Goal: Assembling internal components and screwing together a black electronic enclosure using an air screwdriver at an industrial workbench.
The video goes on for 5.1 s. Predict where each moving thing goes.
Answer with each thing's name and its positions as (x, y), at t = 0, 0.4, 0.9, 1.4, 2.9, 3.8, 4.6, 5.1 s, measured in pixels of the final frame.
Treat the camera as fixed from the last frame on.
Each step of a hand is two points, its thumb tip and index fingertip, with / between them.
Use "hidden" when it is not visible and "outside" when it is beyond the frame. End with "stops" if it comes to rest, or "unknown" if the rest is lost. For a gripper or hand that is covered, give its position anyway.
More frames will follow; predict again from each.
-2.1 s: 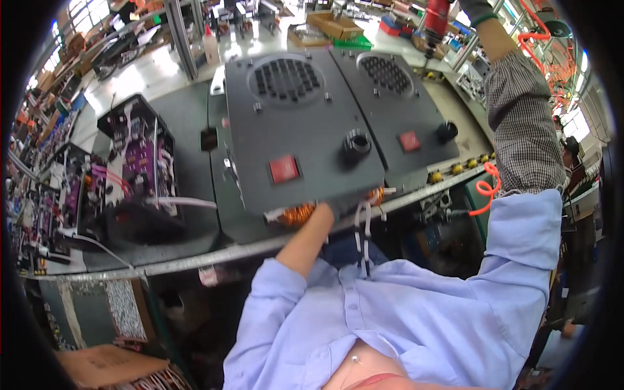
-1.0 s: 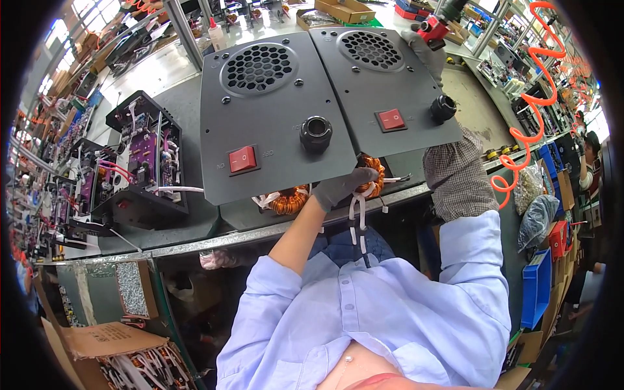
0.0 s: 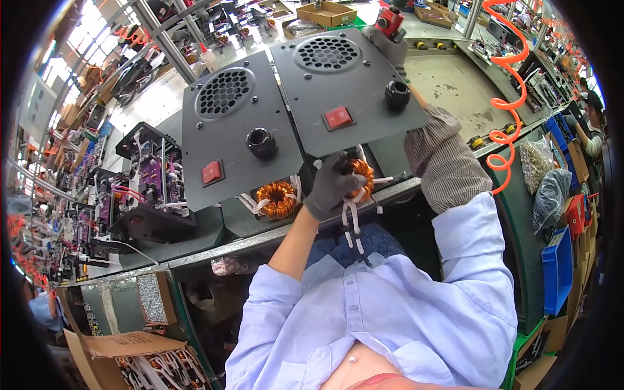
black metal enclosure with fan grille: (239, 141) (239, 141) (256, 138) (265, 130) (262, 135) (249, 128) (220, 153) (228, 162)
black metal enclosure with fan grille: (341, 97) (397, 90) (389, 82) stops
copper toroidal coil with white leads: (276, 200) (276, 200) (276, 200) hidden hidden (272, 204) (216, 197) (242, 141)
copper toroidal coil with white leads: (357, 180) (405, 156) (402, 147) stops
red air screwdriver: (390, 21) (479, 52) (458, 80) (330, 30) outside outside stops
left hand: (362, 181)/(356, 160) (413, 155)/(405, 142) (362, 166)/(345, 149) (317, 181)/(312, 173) (261, 212)/(250, 198) (244, 216)/(244, 204) (192, 238)/(198, 218) (173, 176)/(205, 166)
right hand: (365, 28)/(370, 28) (457, 46)/(460, 42) (446, 72)/(438, 50) (302, 41)/(315, 29) outside (312, 104)/(308, 97) (215, 219)/(193, 199) (244, 136)/(224, 127)

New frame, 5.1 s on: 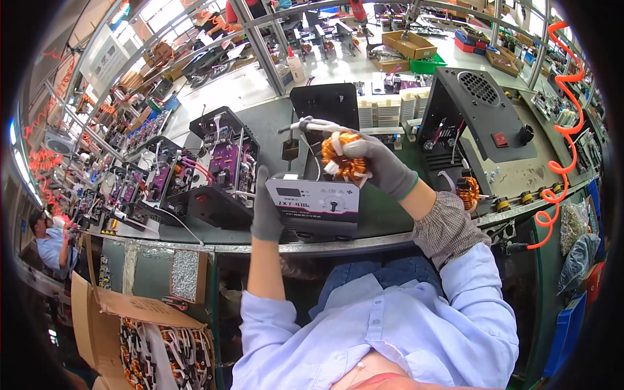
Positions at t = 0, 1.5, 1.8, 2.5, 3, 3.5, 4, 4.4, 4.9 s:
black metal enclosure with fan grille: (320, 171) (319, 180) (322, 185) (323, 181) (330, 181) (320, 172) (317, 164) (323, 166) (333, 163)
copper toroidal coil with white leads: (345, 156) (333, 159) (330, 158) (315, 153) (324, 205) (314, 193) (323, 194) (314, 182) (312, 176)
copper toroidal coil with white leads: (468, 193) (468, 193) (468, 193) (468, 193) (468, 193) (468, 193) (468, 193) (468, 193) (481, 193)
left hand: (256, 168)/(288, 167) (246, 186)/(260, 172) (275, 192)/(286, 190) (259, 187)/(282, 190) (248, 200)/(255, 193) (235, 189)/(246, 180) (242, 185)/(252, 180) (244, 197)/(247, 188) (417, 236)/(423, 221)
right hand: (347, 151)/(324, 137) (326, 149)/(313, 122) (323, 158)/(313, 126) (303, 148)/(298, 126) (320, 217)/(299, 195) (340, 216)/(325, 181) (352, 203)/(316, 169) (327, 191)/(318, 177) (475, 192)/(467, 180)

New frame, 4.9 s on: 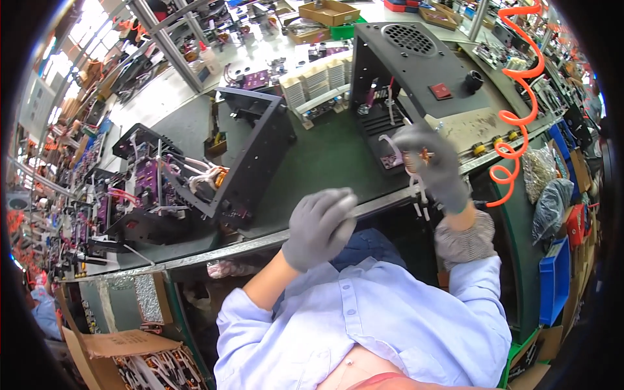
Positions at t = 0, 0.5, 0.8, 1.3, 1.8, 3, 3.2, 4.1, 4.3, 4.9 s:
black metal enclosure with fan grille: (405, 88) (408, 85) (418, 104) (431, 143) (433, 143) (415, 142) (412, 159) (420, 160) (419, 156) (420, 142)
copper toroidal coil with white leads: (419, 156) (403, 164) (403, 165) (438, 120) (439, 120) (417, 128) (407, 147) (391, 170) (374, 169) (391, 149)
left hand: (349, 218)/(350, 201) (387, 173)/(381, 148) (357, 148)/(368, 141) (372, 113)/(383, 119) (394, 147)/(403, 144) (344, 110)/(361, 119) (334, 113)/(346, 130) (380, 196)/(351, 163) (375, 182)/(344, 147) (383, 146)/(353, 119)
right hand: (409, 157)/(397, 146) (398, 174)/(391, 137) (394, 186)/(395, 137) (434, 117)/(427, 105) (429, 121)/(437, 100) (405, 125)/(413, 118) (399, 140)/(404, 134) (387, 169)/(390, 148) (375, 161)/(368, 148) (412, 184)/(410, 139)

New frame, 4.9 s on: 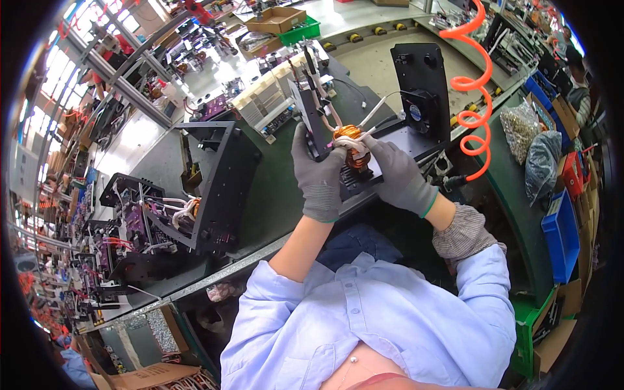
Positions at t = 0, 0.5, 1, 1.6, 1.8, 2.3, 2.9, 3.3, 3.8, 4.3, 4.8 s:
black metal enclosure with fan grille: (380, 132) (359, 125) (344, 117) stops
copper toroidal coil with white leads: (352, 146) (366, 139) (349, 119) stops
silver air screwdriver with orange coiled hose: (447, 180) hidden hidden hidden hidden (444, 211) (366, 209) (357, 231) (332, 250) (328, 246) (323, 240)
small silver screw: hidden hidden hidden hidden hidden hidden hidden hidden (255, 237) (242, 227) (245, 215)
left hand: (339, 147)/(307, 126) (356, 173)/(329, 154) (279, 197)/(269, 173) (170, 329)/(165, 329) (169, 331)/(164, 329) (153, 346)/(148, 343) (273, 217)/(269, 207) (248, 219)/(248, 216) (235, 227)/(257, 227) (257, 232)/(269, 238) (211, 185)/(215, 185)
right hand: (381, 176)/(366, 132) (406, 131)/(362, 123) (396, 140)/(383, 126) (419, 199)/(413, 186) (414, 202)/(405, 188) (458, 216)/(439, 203) (380, 217)/(352, 199) (351, 242)/(335, 236) (339, 270)/(311, 258) (333, 274)/(306, 249) (320, 263)/(301, 242)

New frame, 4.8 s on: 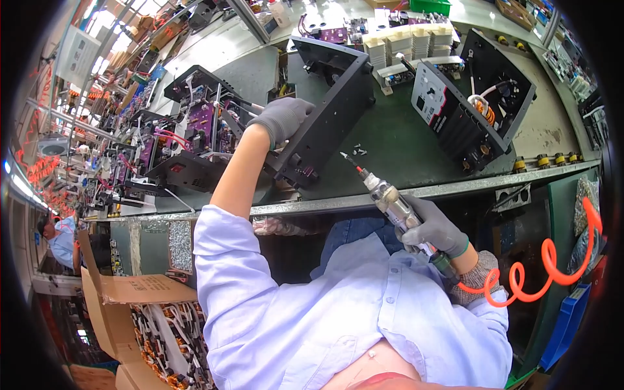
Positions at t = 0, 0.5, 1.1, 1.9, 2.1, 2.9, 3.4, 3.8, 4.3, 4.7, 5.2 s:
copper toroidal coil with white leads: hidden hidden hidden (305, 109) (285, 86) (276, 81) (290, 124) (296, 120) (302, 115) hidden hidden
silver air screwdriver with orange coiled hose: (402, 214) (389, 218) (389, 219) (438, 184) (437, 180) (437, 180) (437, 180) (428, 171) (420, 172) (419, 168) (404, 217)
small silver screw: (344, 155) (328, 163) (331, 160) (387, 125) hidden hidden hidden (398, 118) (397, 117) (397, 117) (346, 153)
left hand: (309, 110)/(310, 112) (299, 117)/(299, 119) (303, 111)/(305, 113) (299, 113)/(292, 107) (297, 98)/(278, 81) (291, 86)/(270, 77) (285, 81)/(287, 81) (306, 124)/(304, 114) (307, 121)/(312, 109) (304, 136)/(300, 133) (298, 130)/(298, 130)
right hand: (407, 238)/(388, 207) (390, 235)/(373, 208) (390, 233)/(374, 209) (409, 171)/(408, 140) (341, 106)/(334, 94) (305, 128)/(303, 121) (379, 112)/(373, 95) (413, 190)/(430, 148) (419, 185)/(427, 147) (421, 184)/(428, 147) (417, 237)/(385, 196)

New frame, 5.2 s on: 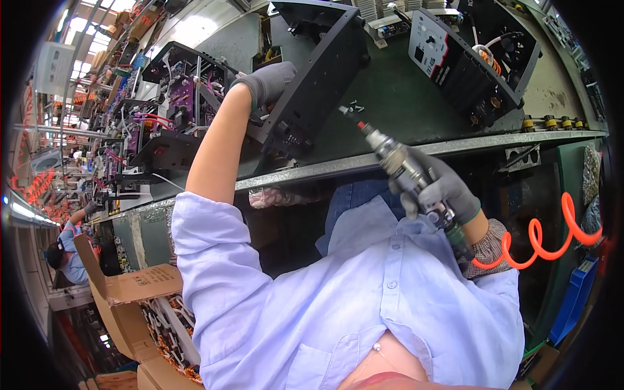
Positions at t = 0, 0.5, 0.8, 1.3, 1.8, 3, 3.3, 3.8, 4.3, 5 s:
silver air screwdriver with orange coiled hose: (411, 177) (381, 186) (376, 186) (380, 187) (401, 180) (378, 185) (370, 185) (365, 180) (394, 184) (417, 184)
small silver screw: (342, 109) (313, 129) (311, 126) hidden hidden hidden hidden hidden hidden hidden
left hand: (288, 92)/(288, 93) (286, 88)/(283, 92) (288, 88)/(285, 93) (284, 39)/(286, 34) (315, 124)/(337, 126) (243, 106)/(247, 106) (266, 76)/(259, 92) (267, 80)/(260, 96) (237, 97)/(235, 87) (348, 105)/(369, 112)
right hand: (430, 199)/(390, 155) (388, 202)/(360, 150) (378, 198)/(352, 150) (381, 196)/(356, 151) (403, 181)/(376, 137) (386, 207)/(353, 142) (378, 206)/(346, 143) (380, 198)/(341, 141) (402, 190)/(366, 141) (435, 193)/(396, 142)

